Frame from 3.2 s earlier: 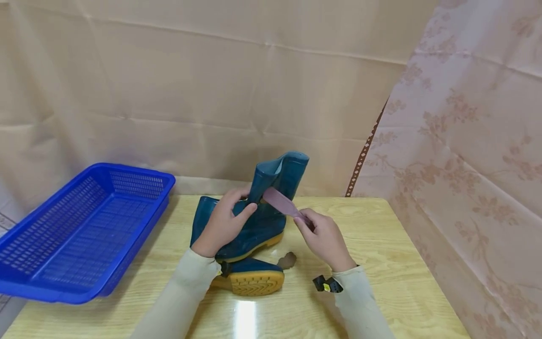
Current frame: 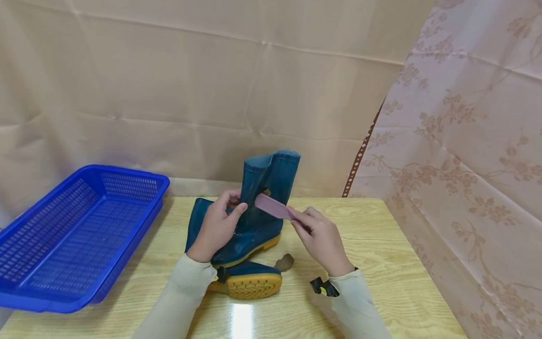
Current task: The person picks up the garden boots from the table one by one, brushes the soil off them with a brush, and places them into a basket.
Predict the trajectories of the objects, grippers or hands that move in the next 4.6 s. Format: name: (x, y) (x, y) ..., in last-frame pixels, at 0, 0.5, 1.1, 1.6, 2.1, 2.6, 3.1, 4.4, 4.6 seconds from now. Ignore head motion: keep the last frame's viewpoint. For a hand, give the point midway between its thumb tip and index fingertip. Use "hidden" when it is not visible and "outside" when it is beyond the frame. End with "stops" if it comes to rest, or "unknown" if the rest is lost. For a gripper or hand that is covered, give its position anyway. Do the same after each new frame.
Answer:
pink hand brush: (280, 210) (286, 211) (286, 206) (290, 218) (284, 210) (288, 227) (284, 206) (274, 241) (280, 242)
right hand: (290, 216) (296, 216) (297, 213) (300, 223) (295, 216) (297, 232) (296, 215) (283, 244) (288, 246)

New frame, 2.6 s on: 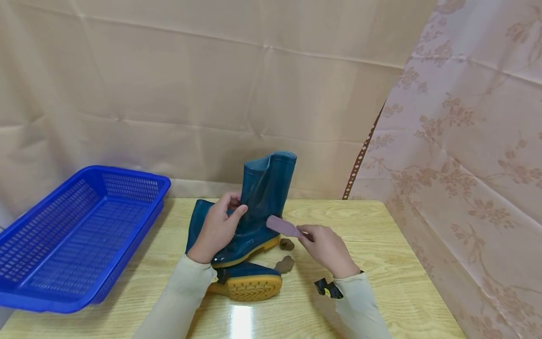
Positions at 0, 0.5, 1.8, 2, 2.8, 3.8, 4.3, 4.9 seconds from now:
pink hand brush: (289, 229) (285, 207) (274, 242) (280, 243) (289, 221) (285, 210) stops
right hand: (298, 234) (296, 217) (283, 246) (288, 248) (298, 225) (296, 221) stops

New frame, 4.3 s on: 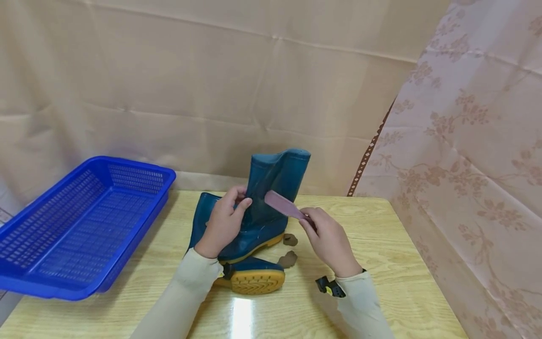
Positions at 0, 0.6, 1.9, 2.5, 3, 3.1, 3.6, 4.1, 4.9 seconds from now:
teal rubber boot with yellow sole: (263, 209) (266, 212) (267, 201) (235, 178) (149, 163) (131, 162) (104, 176) (88, 189) (85, 192)
pink hand brush: (289, 208) (289, 206) (311, 204) (318, 196) (310, 202) (310, 202) (303, 205) (302, 209) (299, 208)
left hand: (252, 196) (255, 199) (251, 188) (210, 166) (111, 146) (91, 145) (69, 168) (48, 177) (209, 197)
right hand: (300, 218) (300, 217) (322, 220) (326, 216) (320, 219) (320, 219) (315, 221) stops

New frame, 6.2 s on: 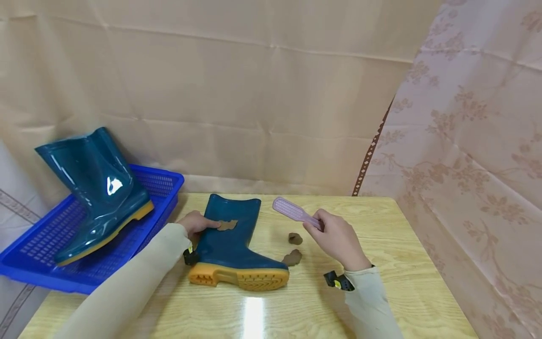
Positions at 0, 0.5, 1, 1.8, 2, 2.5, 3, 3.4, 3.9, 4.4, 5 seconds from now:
teal rubber boot with yellow sole: (228, 244) (228, 243) (228, 242) (234, 250) (234, 252) (237, 255) (240, 262) (243, 266) (249, 267) (224, 237) (228, 203)
left hand: (213, 224) (215, 224) (215, 223) (230, 229) (231, 231) (236, 229) (239, 238) (243, 238) (251, 238) (216, 211) (211, 189)

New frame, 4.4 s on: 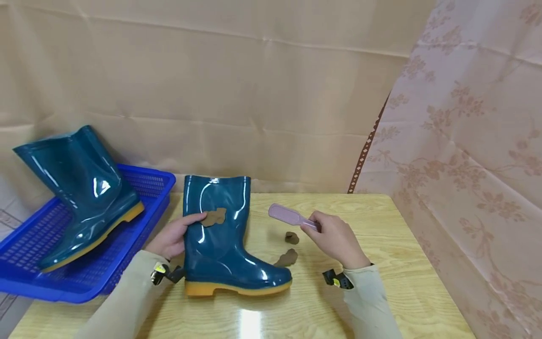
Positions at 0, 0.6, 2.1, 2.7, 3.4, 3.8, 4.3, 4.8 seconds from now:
teal rubber boot with yellow sole: (218, 239) (223, 203) (242, 200) stops
pink hand brush: (291, 217) (293, 205) (260, 205) (261, 210) (254, 215) (260, 214) (262, 213) (258, 215)
left hand: (209, 211) (204, 189) (231, 199) (227, 200) (231, 198) (228, 191) stops
right hand: (307, 229) (303, 219) (272, 215) (272, 218) stops

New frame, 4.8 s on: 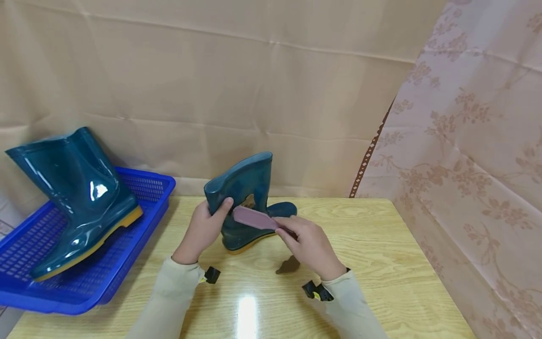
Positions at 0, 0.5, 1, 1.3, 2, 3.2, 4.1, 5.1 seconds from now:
pink hand brush: (261, 220) (270, 218) (259, 221) (265, 222) (262, 224) (259, 222) (261, 228) (275, 220)
right hand: (274, 226) (281, 226) (272, 227) (277, 227) (276, 228) (274, 227) (275, 231) (288, 226)

